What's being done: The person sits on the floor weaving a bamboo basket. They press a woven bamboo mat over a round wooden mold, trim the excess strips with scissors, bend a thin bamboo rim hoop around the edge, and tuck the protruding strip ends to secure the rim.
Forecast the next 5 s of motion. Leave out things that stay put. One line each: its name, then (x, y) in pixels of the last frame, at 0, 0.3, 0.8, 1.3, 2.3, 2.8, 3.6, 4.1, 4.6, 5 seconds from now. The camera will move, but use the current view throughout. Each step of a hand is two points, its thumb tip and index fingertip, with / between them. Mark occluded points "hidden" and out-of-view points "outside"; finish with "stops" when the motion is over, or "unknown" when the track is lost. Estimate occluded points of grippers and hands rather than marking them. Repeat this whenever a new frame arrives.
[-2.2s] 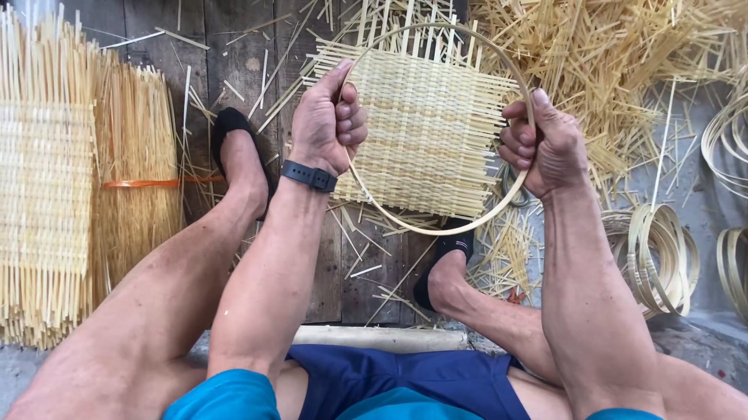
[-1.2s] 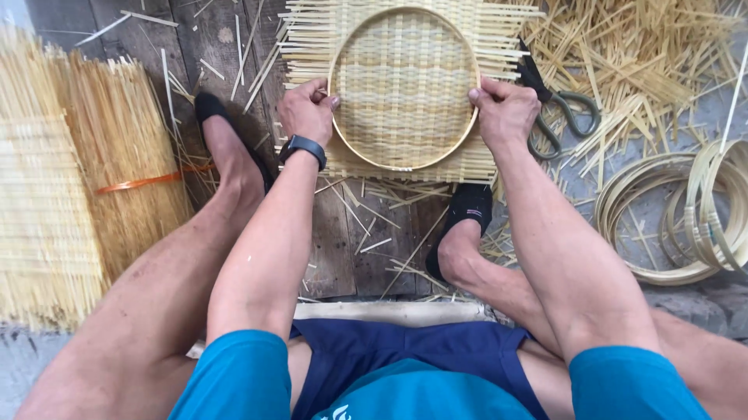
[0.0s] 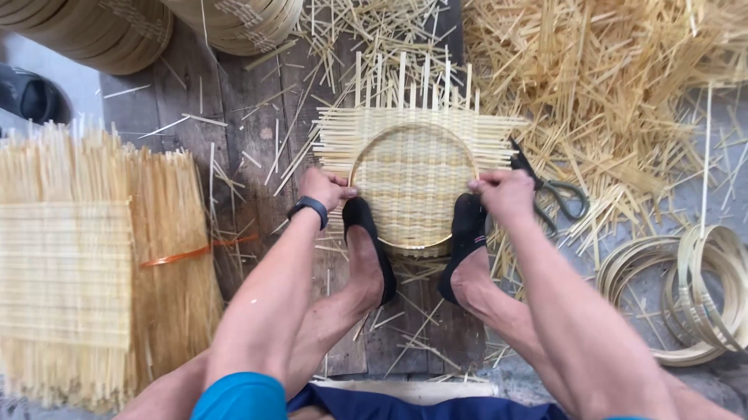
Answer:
thin bamboo rim hoop: (414, 187) (423, 181) (425, 180) (413, 180) (411, 174) (411, 169) (428, 198) (421, 168) (415, 156) (420, 171)
woven bamboo mat: (414, 177) (420, 167) (433, 161) (428, 153) (422, 157) (422, 156) (465, 188) (460, 132) (445, 130) (450, 142)
round wooden mold: hidden hidden hidden hidden hidden hidden (428, 198) (421, 168) (415, 156) (420, 171)
large scissors with green handles: (540, 187) (540, 187) (540, 187) (540, 187) (540, 187) (540, 187) (522, 182) (525, 227) (520, 225) (493, 197)
left hand: (356, 180)/(351, 175) (423, 125)/(424, 110) (423, 113)/(421, 114) (419, 100)/(399, 122) (423, 96)/(400, 118) (379, 96)/(363, 130) (431, 242)/(440, 237) (422, 204)/(433, 133) (432, 184)/(413, 125) (439, 190)/(410, 140)
right hand: (465, 181)/(476, 170) (387, 243)/(386, 202) (431, 126)/(433, 105) (442, 117)/(444, 109) (457, 108)/(453, 136) (461, 107)/(457, 126) (524, 212)/(550, 186) (510, 243)/(526, 242) (507, 238)/(536, 227) (494, 204)/(517, 207)

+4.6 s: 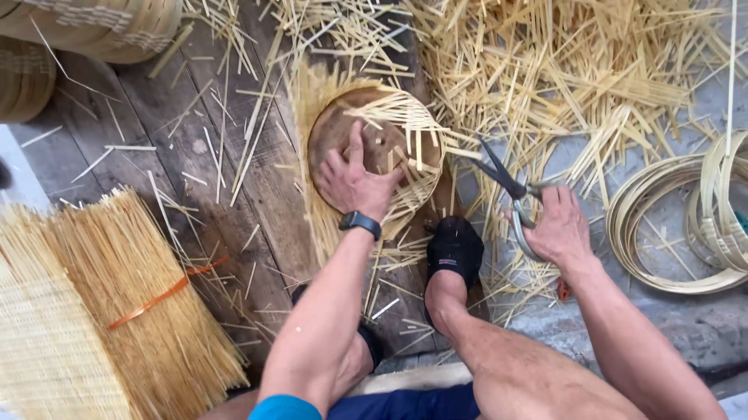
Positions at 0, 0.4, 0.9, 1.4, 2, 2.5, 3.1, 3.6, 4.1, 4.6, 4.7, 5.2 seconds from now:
thin bamboo rim hoop: (376, 154) (387, 169) (389, 166) (397, 174) (380, 171) (389, 167) (387, 177) (385, 171) (380, 173) stops
woven bamboo mat: (372, 157) (382, 171) (383, 169) (391, 173) (370, 157) (379, 156) (380, 160) (379, 156) (381, 162) stops
round wooden mold: (376, 154) (387, 169) (389, 166) (397, 174) (380, 171) (389, 167) (387, 177) (385, 171) (380, 173) stops
large scissors with green handles: (518, 194) (482, 166) (483, 144) (473, 133) (471, 134) (485, 135) (451, 131) (452, 132) (454, 133) (456, 132) (458, 129) (468, 136)
left hand: (405, 176)/(363, 122) (414, 182)/(365, 140) (410, 192)/(372, 140) (402, 205)/(388, 140) (394, 212)/(386, 138) (416, 203)/(385, 131) (394, 226)/(409, 150) (399, 202)/(364, 138) (381, 211)/(373, 136) (372, 216)/(387, 143) (369, 215)/(390, 144) (407, 206)/(354, 159)
right hand: (502, 216)/(536, 193) (483, 177)/(512, 173) (485, 150)/(516, 141) (481, 137)/(506, 129) (493, 135)/(508, 134) (505, 135)/(518, 137) (473, 131)/(495, 131) (480, 134)/(498, 124) (495, 135)/(499, 130) (493, 136)/(498, 131) (499, 141)/(502, 137) (503, 143)/(503, 140)

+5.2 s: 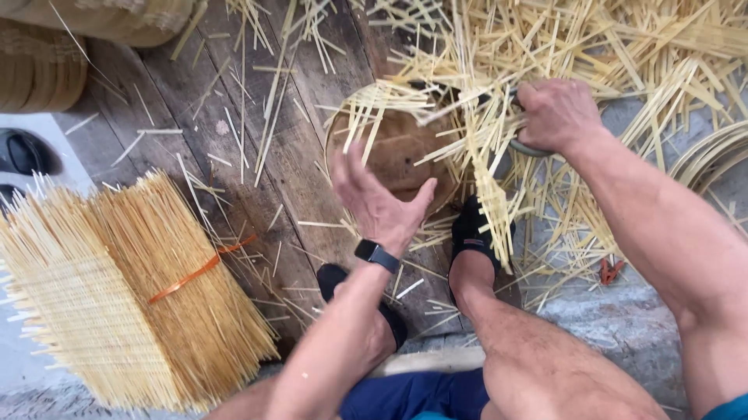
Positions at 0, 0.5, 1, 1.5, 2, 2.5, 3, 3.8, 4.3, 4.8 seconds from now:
thin bamboo rim hoop: (395, 152) (398, 152) (395, 155) (394, 154) (399, 160) (391, 136) (401, 163) (408, 161) (409, 165) (419, 159)
round wooden mold: (395, 152) (398, 152) (395, 155) (394, 154) (399, 160) (391, 136) (401, 163) (408, 161) (409, 165) (419, 159)
large scissors with green handles: (497, 107) (503, 118) (498, 116) (514, 117) (562, 87) (605, 230) (577, 28) (550, 85) stops
left hand: (426, 186)/(368, 137) (431, 170)/(348, 135) (429, 169)/(356, 124) (421, 191)/(381, 116) (408, 224)/(407, 122) (415, 172)/(338, 135) (390, 164)/(351, 148) (441, 94)/(425, 91) (350, 155)/(346, 153) (362, 189)/(373, 189)
right hand: (536, 114)/(537, 111) (535, 120)/(535, 112) (527, 111)/(535, 105) (521, 110)/(540, 109) (554, 97)/(566, 106) (628, 247)/(645, 239) (590, 55)/(617, 46) (468, 156)/(478, 155) (469, 172)/(489, 167) (477, 186)/(471, 185)

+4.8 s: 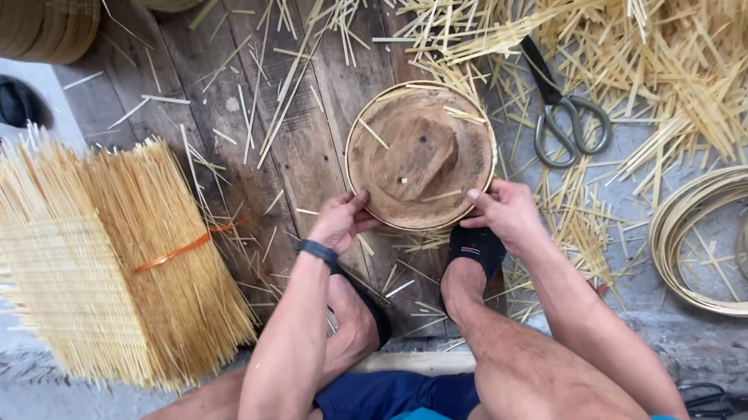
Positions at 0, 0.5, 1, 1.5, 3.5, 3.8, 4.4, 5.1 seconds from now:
woven bamboo mat: hidden hidden (417, 136) (406, 154) hidden hidden hidden hidden
round wooden mold: (421, 156) (414, 155) (426, 154) (419, 170) (577, 177) (578, 179) (388, 144) (369, 151)
left hand: (361, 181)/(372, 183) (389, 209)/(393, 203) (363, 205)/(355, 184) (374, 159)/(375, 138) unknown
right hand: (473, 189)/(467, 187) (458, 196)/(459, 186) (448, 165)/(439, 150) (424, 181)/(418, 164) (562, 178)/(641, 153) (566, 177)/(641, 154) (457, 144)/(449, 142) (455, 165)/(446, 172)

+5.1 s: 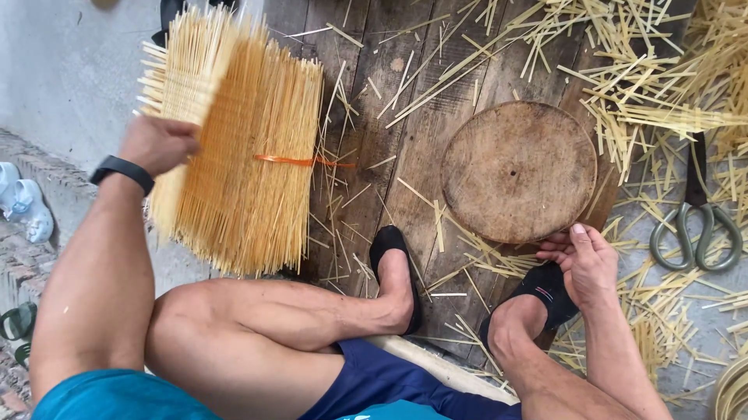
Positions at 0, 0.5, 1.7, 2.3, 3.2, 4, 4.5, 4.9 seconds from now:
woven bamboo mat: (201, 117) (226, 140) (550, 167) (553, 164) (577, 151) (555, 162) (548, 182) (548, 182)
thin bamboo rim hoop: hidden hidden hidden hidden outside outside (636, 369) (568, 329)
left hand: (198, 147)/(196, 134) (262, 158)/(241, 130) (481, 202)/(463, 157) (494, 216)/(528, 167) (505, 242)/(554, 191) (516, 252)/(564, 199) (605, 201)/(595, 232) (554, 164)/(549, 234)
right hand: (578, 225)/(562, 227) (572, 228)/(560, 228) (674, 236)/(705, 229) (562, 220)/(610, 197) outside outside (664, 241)/(699, 238) (573, 212)/(584, 216)

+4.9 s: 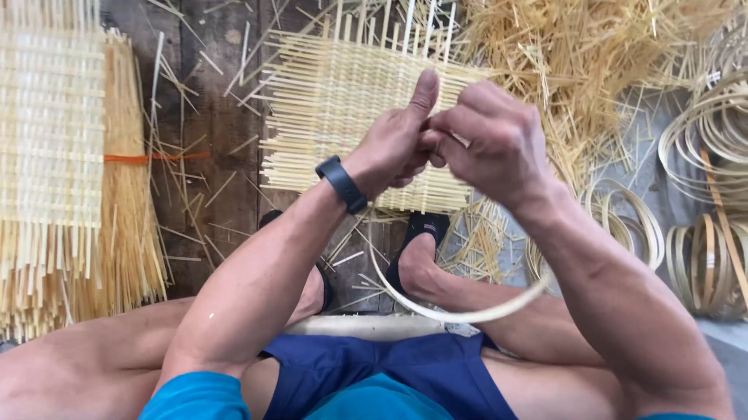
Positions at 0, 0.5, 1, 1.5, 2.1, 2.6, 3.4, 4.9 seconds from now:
woven bamboo mat: (368, 123) (368, 123) (368, 123) (368, 123) (368, 123) (368, 123) (416, 97) (409, 74)
thin bamboo rim hoop: (458, 222) (428, 139) (399, 93) (378, 118) (377, 130) (376, 140) (387, 129) (378, 134)
left hand: (421, 75)/(421, 150) (338, 49)/(355, 73) (304, 44)/(321, 63) (308, 110)/(305, 99) (311, 119)/(301, 116) (314, 125)/(305, 122) (382, 65)/(375, 63) (335, 38)/(327, 31)
right hand: (434, 125)/(444, 124) (537, 85)/(514, 102) (480, 106)/(478, 99) (441, 128)/(445, 118) (441, 140)/(441, 139) (435, 149)/(440, 147) (332, 195)/(344, 151) (351, 51)/(354, 56)

